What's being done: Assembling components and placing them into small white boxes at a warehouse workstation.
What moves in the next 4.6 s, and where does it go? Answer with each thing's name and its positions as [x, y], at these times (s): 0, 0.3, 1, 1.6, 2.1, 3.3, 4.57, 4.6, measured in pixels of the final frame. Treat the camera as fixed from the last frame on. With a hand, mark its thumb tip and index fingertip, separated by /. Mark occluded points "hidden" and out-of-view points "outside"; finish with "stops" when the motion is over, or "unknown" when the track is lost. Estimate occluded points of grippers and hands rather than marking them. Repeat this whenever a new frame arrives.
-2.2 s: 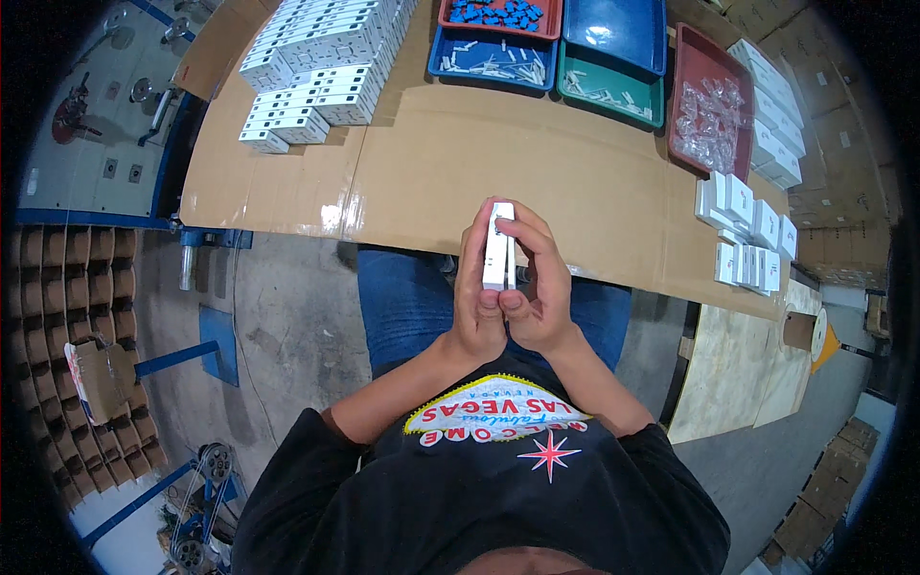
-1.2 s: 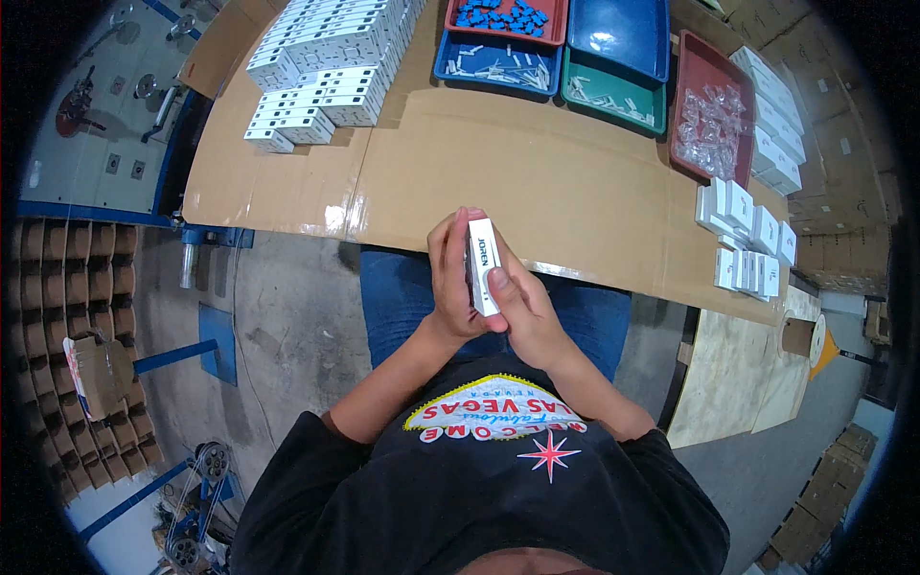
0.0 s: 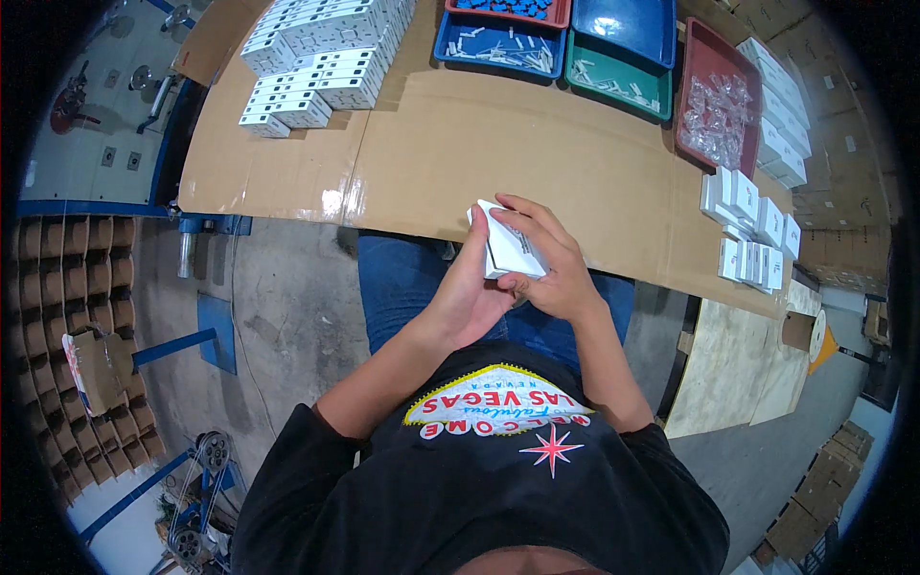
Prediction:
white square plastic housing base: [492, 250] [499, 253] [497, 248] [502, 233] [504, 228] [482, 255] [472, 191] [471, 186]
flat white square cover: [513, 247] [519, 246] [517, 245] [516, 236] [524, 228] [495, 249] [553, 197] [559, 191]
left hand: [469, 205]/[527, 216] [479, 208]/[533, 217] [483, 212]/[526, 213] [509, 267]/[487, 190] [517, 259]/[490, 192] [510, 312]/[475, 200] [434, 182]/[444, 170] [447, 186]/[440, 169]
right hand: [494, 288]/[497, 213] [504, 285]/[507, 214] [527, 278]/[507, 209] [510, 271]/[507, 203] [520, 248]/[515, 204] [496, 229]/[473, 205] [567, 204]/[575, 188] [568, 203]/[581, 185]

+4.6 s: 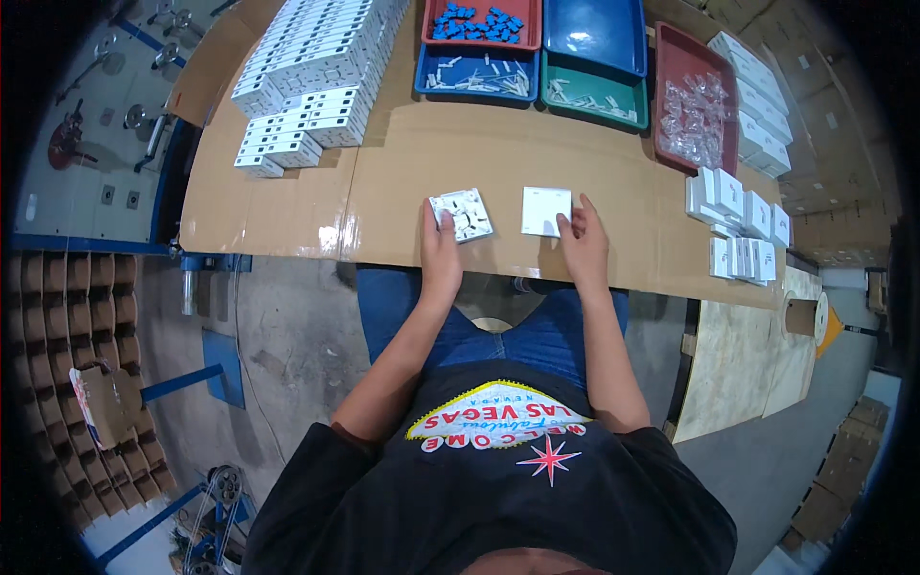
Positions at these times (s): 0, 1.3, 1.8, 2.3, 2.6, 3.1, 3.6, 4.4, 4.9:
white square plastic housing base: [461, 214] [472, 196] stops
small clear plastic bag: hidden hidden hidden hidden [678, 111] [633, 162] [556, 228] [537, 237] [535, 231]
left hand: [438, 215]/[431, 199] [475, 224]/[438, 181] [466, 226]/[433, 186] [464, 228]/[433, 188] [464, 226]/[433, 188] [508, 210]/[500, 189] [543, 222]/[545, 221] [523, 222]/[530, 218] [517, 219]/[525, 221]
right hand: [557, 222]/[568, 203] [602, 200]/[602, 198] [701, 152]/[697, 149] [673, 118]/[677, 117] [680, 117]/[685, 117] [650, 173]/[648, 170] [571, 229]/[573, 227] [560, 244]/[556, 238] [592, 239]/[589, 225]

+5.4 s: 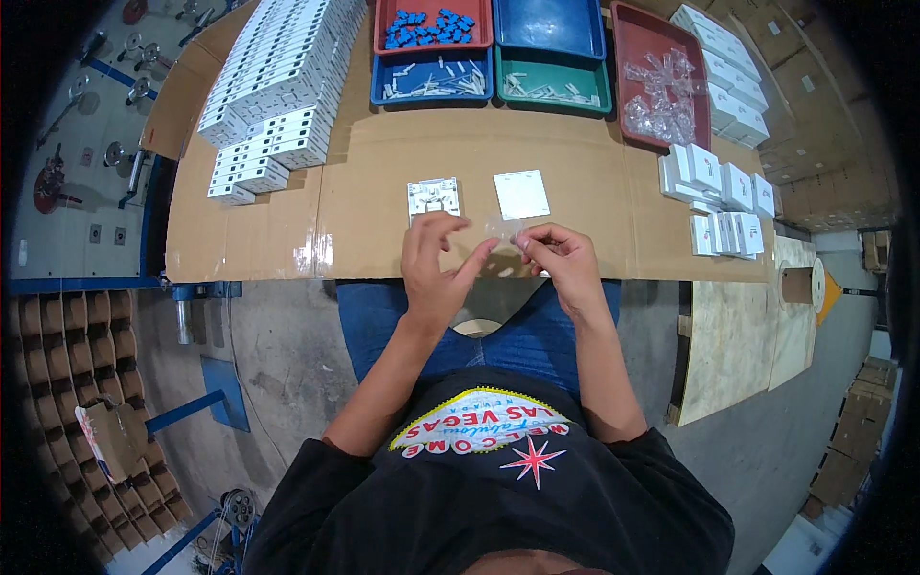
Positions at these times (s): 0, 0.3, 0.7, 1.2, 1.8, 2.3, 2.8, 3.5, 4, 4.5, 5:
small clear plastic bag: [503, 233] [504, 225] [503, 231] [509, 245] [505, 259] [506, 267] [495, 261] [451, 233] [448, 231] [464, 241] [437, 240]
small white plastic peg: hidden hidden hidden hidden hidden hidden hidden [522, 91] [536, 94] [483, 228] hidden
left hand: [484, 233]/[470, 219] [508, 256]/[502, 244] [505, 251]/[498, 246] [504, 262]/[495, 257] [514, 283]/[515, 237] [511, 287]/[516, 246] [502, 276]/[498, 243] [464, 242]/[451, 214] [468, 236]/[450, 210] [484, 248]/[464, 217] [456, 241]/[438, 215]
right hand: [520, 242]/[515, 240] [520, 242]/[513, 239] [517, 242]/[511, 242] [516, 246]/[516, 243] [517, 251]/[511, 243] [515, 261]/[516, 247] [512, 255]/[508, 242] [523, 92]/[518, 86] [526, 98]/[527, 90] [491, 229]/[490, 219] [493, 206]/[495, 206]

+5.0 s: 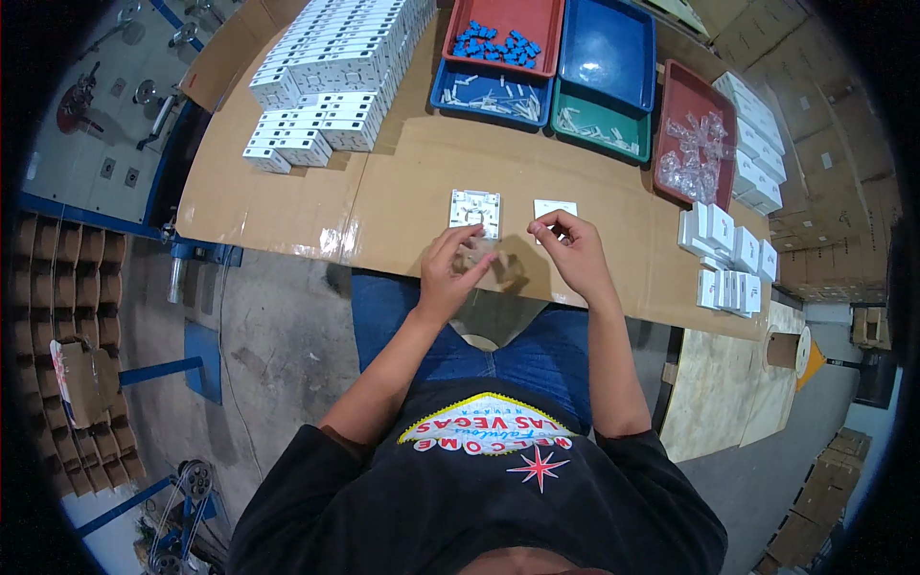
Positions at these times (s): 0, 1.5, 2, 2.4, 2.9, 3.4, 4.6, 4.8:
small clear plastic bag: [473, 252] [433, 225] [434, 228] [439, 224] [442, 226] [438, 231] stops
small white plastic peg: hidden hidden [519, 101] [476, 182] [451, 220] [445, 224] hidden hidden
small white plastic peg: hidden hidden hidden hidden hidden hidden [572, 130] [592, 132]
left hand: [490, 255]/[479, 227] [450, 225]/[433, 205] [450, 225]/[434, 205] [453, 224]/[437, 200] [456, 231]/[444, 202] [446, 235]/[438, 210] stops
right hand: [532, 229]/[533, 229] [531, 108]/[528, 101] [523, 106]/[518, 98] [480, 182]/[483, 174] [455, 222]/[459, 216] [456, 227]/[458, 222] [581, 137]/[580, 133] [597, 135]/[599, 132]

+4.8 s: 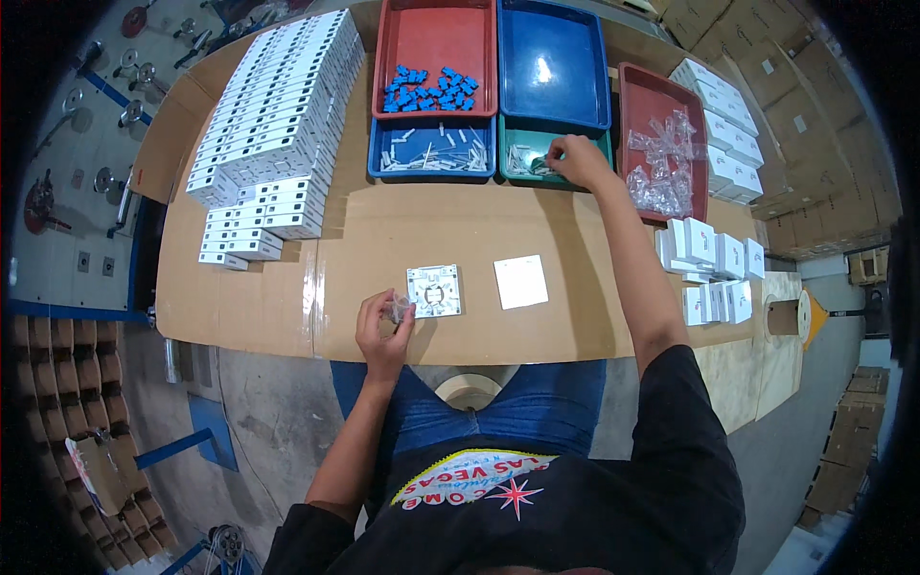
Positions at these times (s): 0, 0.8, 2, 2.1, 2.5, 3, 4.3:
small clear plastic bag: [397, 309] [402, 306] [394, 306] [395, 306] [396, 308] [396, 303] [416, 329]
small white plastic peg: [546, 160] [420, 285] hidden hidden hidden hidden hidden
small white plastic peg: hidden hidden hidden [472, 159] [469, 164] [404, 290] hidden
left hand: [410, 309]/[393, 291] [414, 303]/[396, 285] [405, 307]/[385, 290] [407, 308]/[385, 291] [410, 309]/[388, 293] [411, 303]/[389, 286] [400, 322]/[421, 305]
right hand: [552, 162]/[553, 158] [427, 282]/[428, 275] [483, 156]/[477, 153] [481, 160]/[477, 158] [473, 162]/[471, 157] [411, 288]/[414, 280] [493, 258]/[493, 254]

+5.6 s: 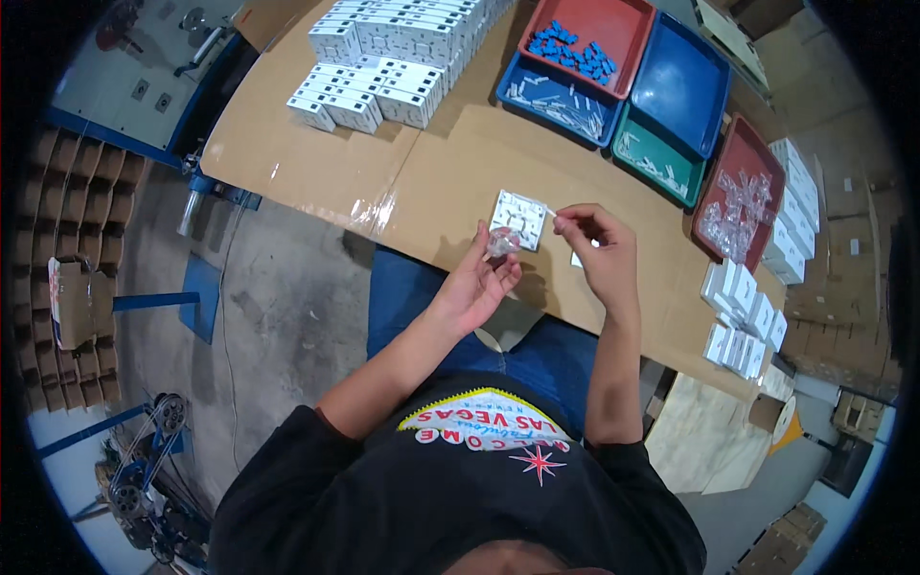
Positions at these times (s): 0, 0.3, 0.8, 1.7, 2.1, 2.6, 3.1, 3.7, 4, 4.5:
small clear plastic bag: [502, 243] [516, 257] [519, 263] [527, 274] [528, 280] [521, 271] [530, 278] [523, 270] stops
small white plastic peg: [551, 213] [539, 261] [536, 268] hidden hidden hidden hidden hidden hidden hidden
left hand: [475, 224]/[506, 235] [495, 238]/[521, 250] [494, 242]/[524, 252] [523, 278]/[525, 261] [517, 271]/[523, 263] [516, 268]/[520, 258] [521, 273]/[522, 264] [513, 266]/[515, 254] stops
right hand: [565, 218]/[563, 211] [558, 268]/[559, 260] [551, 273]/[552, 262] [547, 272]/[554, 267] [542, 283]/[547, 274] [538, 289]/[539, 281] [546, 291]/[544, 283] [542, 276]/[540, 263] stops

